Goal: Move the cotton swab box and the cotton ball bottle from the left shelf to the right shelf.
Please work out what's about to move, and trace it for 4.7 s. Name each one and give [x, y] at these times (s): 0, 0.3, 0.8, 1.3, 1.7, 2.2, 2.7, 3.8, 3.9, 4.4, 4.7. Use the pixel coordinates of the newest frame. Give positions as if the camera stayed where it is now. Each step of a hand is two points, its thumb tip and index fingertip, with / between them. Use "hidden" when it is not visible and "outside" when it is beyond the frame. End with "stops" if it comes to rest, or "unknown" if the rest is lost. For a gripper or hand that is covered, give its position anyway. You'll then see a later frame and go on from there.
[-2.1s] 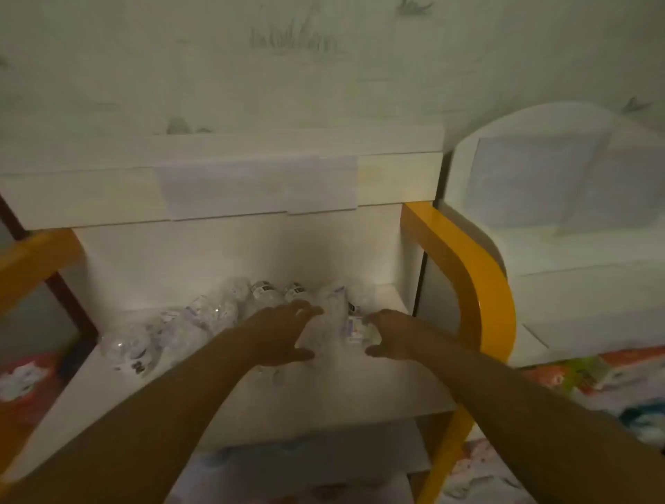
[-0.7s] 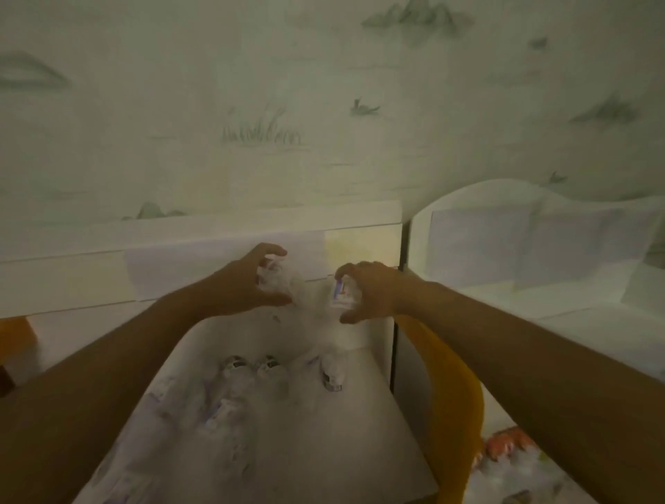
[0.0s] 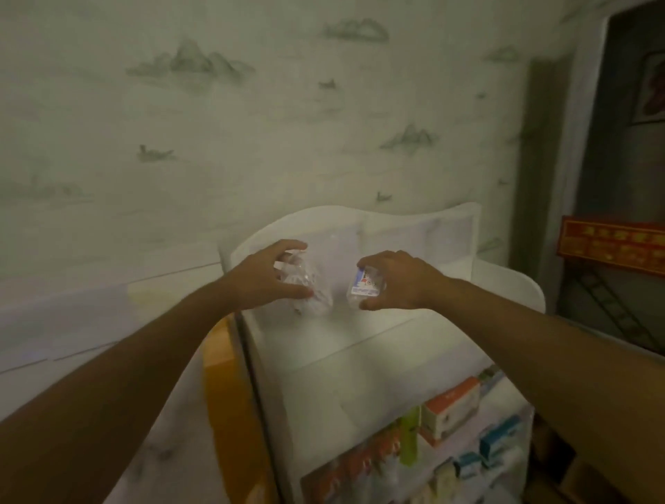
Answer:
clear cotton ball bottle: [304, 281] [390, 307] [426, 321] [429, 316] [425, 316] [425, 319] [408, 324] stops
small cotton swab box: [365, 284] [453, 297] [487, 312] [488, 320] [478, 311] [475, 299] [473, 294] hidden hidden hidden hidden
left hand: [316, 294]/[309, 248] [407, 317]/[395, 278] [438, 324]/[427, 295] [441, 319]/[433, 295] [443, 320]/[434, 294] [443, 317]/[428, 292] [425, 324]/[410, 293] [306, 287]/[309, 280] [278, 300]/[280, 291] outside/[52, 481] outside
right hand: [358, 306]/[358, 262] [447, 318]/[441, 281] [479, 326]/[477, 306] [482, 332]/[481, 316] [476, 323]/[470, 305] [473, 308]/[467, 299] [468, 299]/[462, 294] [386, 266]/[376, 259] [362, 272]/[351, 263] [211, 354]/[196, 336] [75, 473]/[64, 446]

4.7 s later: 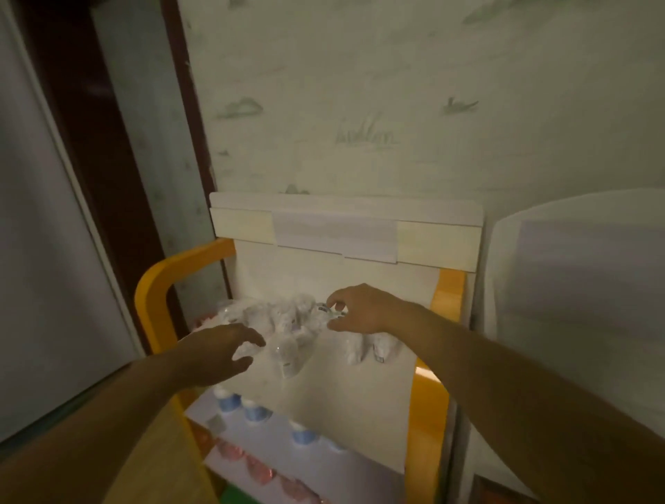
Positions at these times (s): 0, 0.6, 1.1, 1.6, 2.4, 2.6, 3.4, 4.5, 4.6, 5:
small cotton swab box: [247, 351] [247, 351] [245, 355] [263, 326] [456, 295] [540, 365] outside outside outside outside
clear cotton ball bottle: [288, 356] [288, 356] [283, 349] [297, 325] [561, 376] outside outside outside outside outside
left hand: [256, 354]/[269, 338] [230, 343]/[240, 327] [232, 355]/[256, 343] [248, 332]/[268, 313] [456, 322]/[480, 277] [548, 409]/[574, 351] outside outside outside outside
right hand: [326, 324]/[327, 306] [265, 353]/[272, 329] [264, 350]/[273, 331] [275, 336]/[292, 304] [506, 371]/[556, 315] [658, 493]/outside outside outside outside outside

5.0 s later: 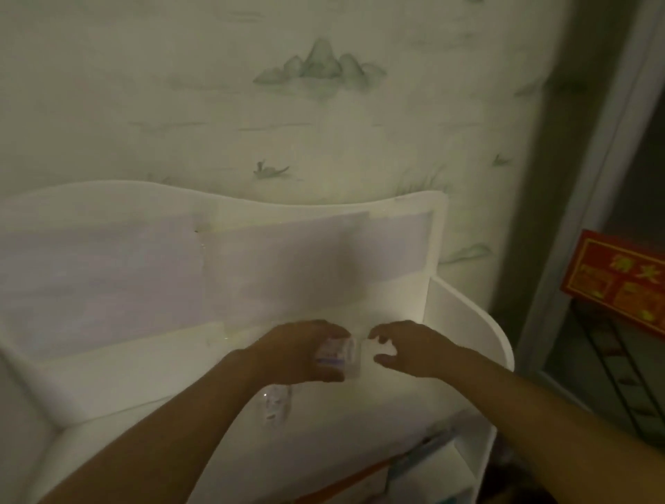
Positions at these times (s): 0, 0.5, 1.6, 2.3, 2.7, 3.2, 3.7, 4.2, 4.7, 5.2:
small cotton swab box: [337, 354] [429, 368] hidden hidden hidden hidden hidden hidden hidden hidden
left hand: [347, 373]/[351, 328] [437, 384]/[430, 349] [101, 367]/[116, 333] outside outside outside outside outside outside outside
right hand: [373, 357]/[368, 333] [436, 341]/[426, 324] [236, 338]/[220, 303] outside outside outside outside outside outside outside

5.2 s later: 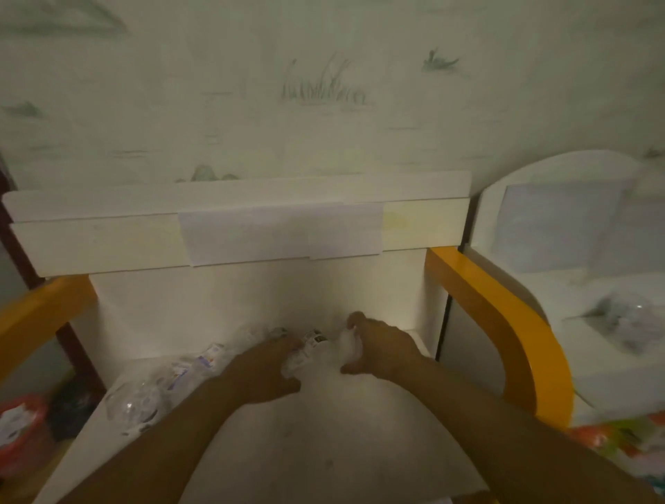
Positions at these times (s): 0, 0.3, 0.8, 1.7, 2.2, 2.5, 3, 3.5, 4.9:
small cotton swab box: [298, 361] [336, 279] [572, 247] [601, 289] [599, 290] [622, 304] outside outside outside
clear cotton ball bottle: [350, 346] [399, 260] [615, 252] [552, 324] [511, 323] [519, 316] [526, 322] stops
left hand: [302, 382]/[305, 339] [343, 304]/[354, 265] [573, 278]/[575, 227] [593, 306]/[594, 270] [585, 308]/[574, 273] [607, 325]/[590, 287] outside outside outside
right hand: [339, 372]/[347, 324] [391, 283]/[391, 236] [629, 267]/[616, 210] [568, 337]/[552, 304] [536, 337]/[516, 306] [553, 331]/[524, 295] [644, 281]/[625, 270] outside outside

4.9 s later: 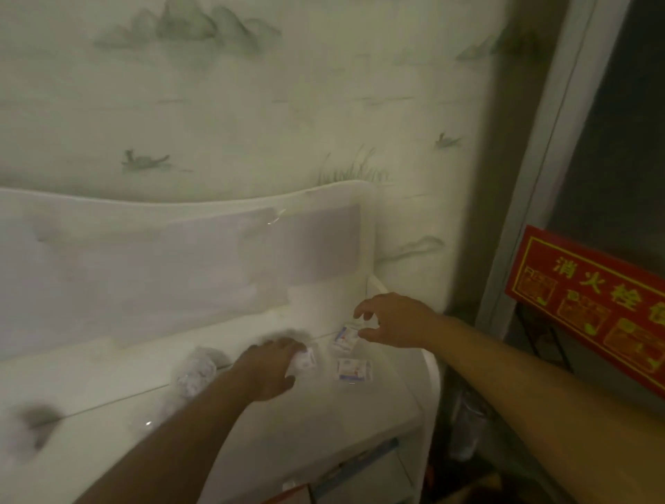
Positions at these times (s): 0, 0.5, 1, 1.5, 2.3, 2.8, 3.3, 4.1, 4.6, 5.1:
left hand: [296, 374]/[304, 339] outside unknown
right hand: [356, 332]/[353, 314] [146, 339]/[148, 313] outside unknown

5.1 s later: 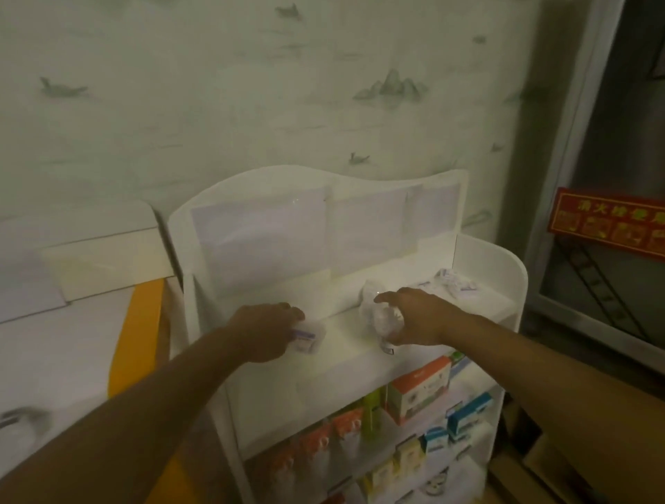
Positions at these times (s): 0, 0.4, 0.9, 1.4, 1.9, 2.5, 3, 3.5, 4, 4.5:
small cotton swab box: [306, 337] [287, 305] [256, 301] [319, 264] [443, 293] [453, 283] [462, 280] hidden hidden hidden
clear cotton ball bottle: [388, 325] [323, 342] [285, 356] [282, 359] [282, 359] [282, 359] [282, 359] [282, 359] [282, 359] hidden
left hand: [297, 329]/[305, 312] [286, 303]/[287, 288] [250, 304]/[252, 291] [311, 270]/[312, 257] [437, 292]/[431, 282] [447, 286]/[440, 282] [360, 270]/[359, 263] [203, 303]/[200, 286] outside outside
right hand: [385, 340]/[375, 298] [321, 350]/[312, 317] [278, 371]/[272, 333] [361, 285]/[359, 272] [469, 267]/[460, 256] [491, 266]/[478, 257] [413, 256]/[399, 247] [310, 267]/[294, 253] [125, 356]/[114, 332] outside

